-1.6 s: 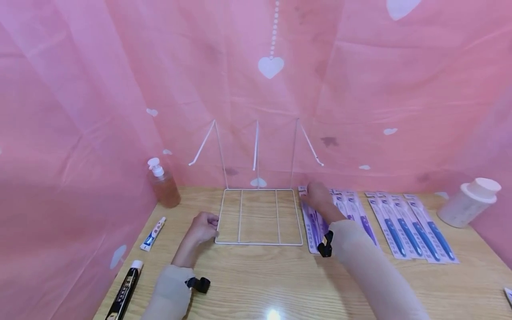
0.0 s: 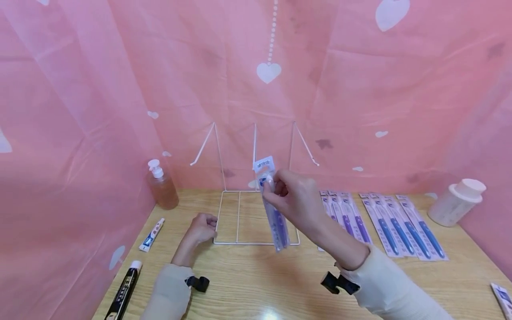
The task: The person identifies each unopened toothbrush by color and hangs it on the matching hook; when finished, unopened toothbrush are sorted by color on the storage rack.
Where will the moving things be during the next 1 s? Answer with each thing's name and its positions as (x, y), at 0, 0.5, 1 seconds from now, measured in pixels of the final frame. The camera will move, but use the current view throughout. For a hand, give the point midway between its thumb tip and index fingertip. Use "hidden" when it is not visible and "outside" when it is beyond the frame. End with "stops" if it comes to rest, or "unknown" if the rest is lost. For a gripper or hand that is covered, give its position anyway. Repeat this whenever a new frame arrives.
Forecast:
packaged purple toothbrush: (272, 204) (263, 200) (258, 185)
right hand: (280, 189) (269, 183) (265, 168)

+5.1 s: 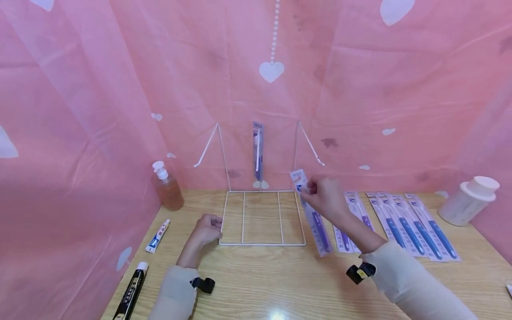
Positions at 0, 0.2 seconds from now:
packaged purple toothbrush: (312, 213) (300, 211)

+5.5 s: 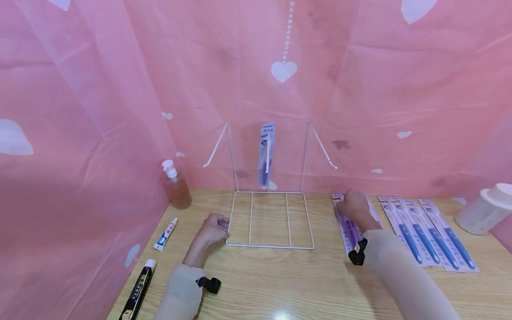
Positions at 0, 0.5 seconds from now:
packaged purple toothbrush: (347, 228) (335, 222)
right hand: (350, 204) (335, 197)

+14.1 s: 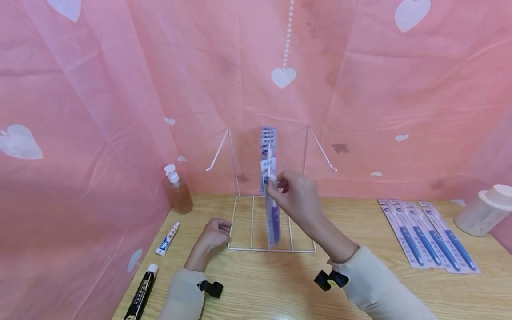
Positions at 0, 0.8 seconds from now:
packaged purple toothbrush: (271, 203) (266, 172)
right hand: (281, 185) (278, 163)

